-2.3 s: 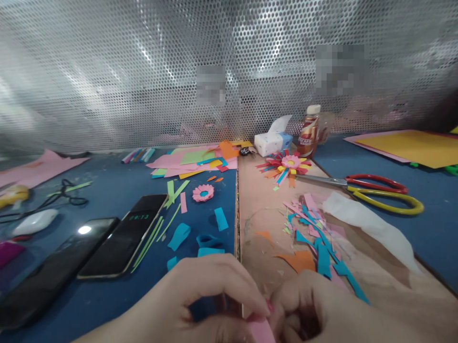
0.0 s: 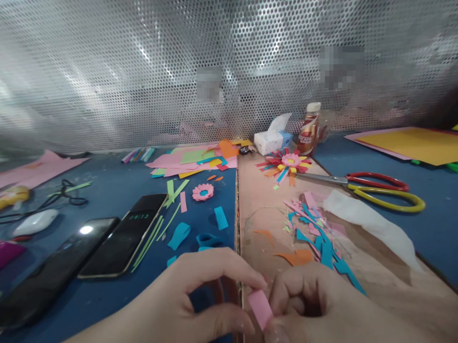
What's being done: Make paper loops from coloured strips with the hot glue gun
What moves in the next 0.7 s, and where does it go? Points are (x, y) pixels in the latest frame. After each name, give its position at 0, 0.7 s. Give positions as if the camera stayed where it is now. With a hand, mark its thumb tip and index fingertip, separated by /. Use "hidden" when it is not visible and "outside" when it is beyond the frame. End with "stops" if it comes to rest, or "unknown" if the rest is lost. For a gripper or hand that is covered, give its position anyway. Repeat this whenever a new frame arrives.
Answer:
pink paper strip: (260, 309) (263, 298)
left hand: (252, 320)/(266, 288) (253, 328)/(282, 278)
right hand: outside/(282, 331) (254, 326)/(278, 323)

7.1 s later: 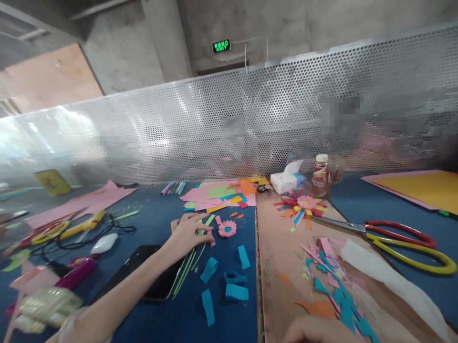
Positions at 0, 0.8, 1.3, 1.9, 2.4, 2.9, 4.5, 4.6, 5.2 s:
pink paper strip: hidden hidden hidden (184, 244) (184, 266) (164, 230) (166, 175) (160, 176) (163, 191)
yellow hot glue gun: (87, 224) (87, 224) (87, 224) (87, 224) (87, 224) (95, 161) (224, 160) (229, 155) (228, 180)
left hand: (213, 235)/(212, 231) (171, 228)/(176, 224) (159, 257)/(172, 248) (38, 194)/(42, 192) unknown

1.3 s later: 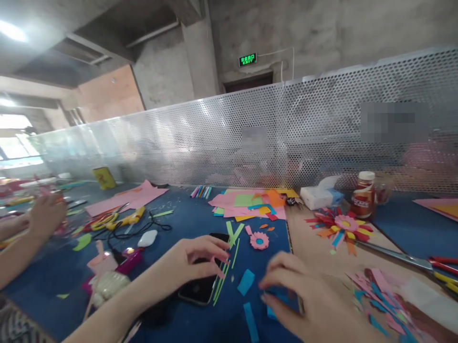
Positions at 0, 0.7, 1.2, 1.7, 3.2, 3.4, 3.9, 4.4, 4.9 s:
pink paper strip: hidden (232, 255) (236, 278) (219, 241) (218, 187) (209, 187) (206, 199) (211, 205) (212, 206)
yellow hot glue gun: (134, 217) (134, 217) (134, 217) (144, 165) (253, 171) (259, 167) (255, 191) (247, 207) (247, 210)
left hand: (220, 267)/(228, 259) (113, 193)/(114, 191) unknown
right hand: (268, 296)/(262, 297) (244, 257)/(247, 269) (253, 283)/(257, 298) (233, 248)/(237, 261) (236, 177)/(229, 181) (245, 177)/(241, 185) (244, 198)/(244, 201) (239, 217)/(243, 217) (239, 218)/(243, 219)

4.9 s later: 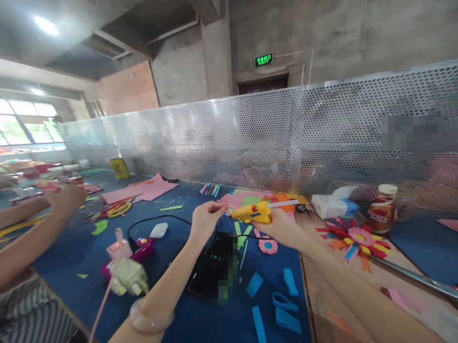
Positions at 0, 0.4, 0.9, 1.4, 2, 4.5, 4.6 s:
pink paper strip: (224, 207) (224, 207) (224, 206) (224, 207) (224, 207) (189, 183) (190, 184)
yellow hot glue gun: (255, 212) (255, 212) (254, 213) (254, 212) (254, 211) (147, 209) (147, 209)
left hand: (225, 205)/(224, 207) (225, 205)/(224, 208) (225, 206)/(223, 208) (224, 205)/(222, 208) (227, 207)/(226, 207) (185, 182)/(185, 184) (186, 182)/(186, 184)

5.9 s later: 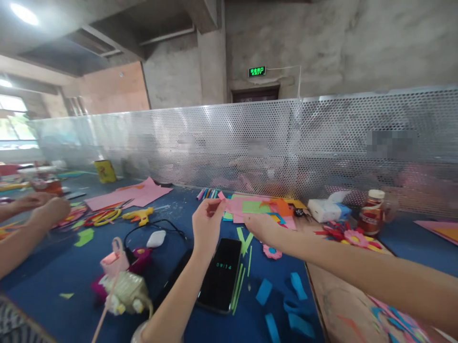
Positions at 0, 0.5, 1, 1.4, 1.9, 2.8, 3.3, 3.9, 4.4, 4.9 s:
pink paper strip: (228, 202) (256, 220) (288, 253) (294, 263) (297, 267) (293, 271) (291, 271) (293, 270) stops
left hand: (224, 201)/(223, 202) (258, 226)/(258, 227) (282, 254)/(289, 259) (283, 259)/(289, 261) (288, 263)/(292, 266) (287, 269)/(291, 270) (282, 267)/(289, 267) (289, 269)/(293, 270) (288, 267)/(291, 266) (287, 267)/(289, 268)
right hand: (233, 224)/(233, 220) (263, 223)/(267, 229) (292, 253)/(302, 256) (302, 267)/(309, 269) (304, 267)/(314, 279) (301, 272)/(297, 273) (306, 276)/(297, 280) (297, 268)/(295, 272) stops

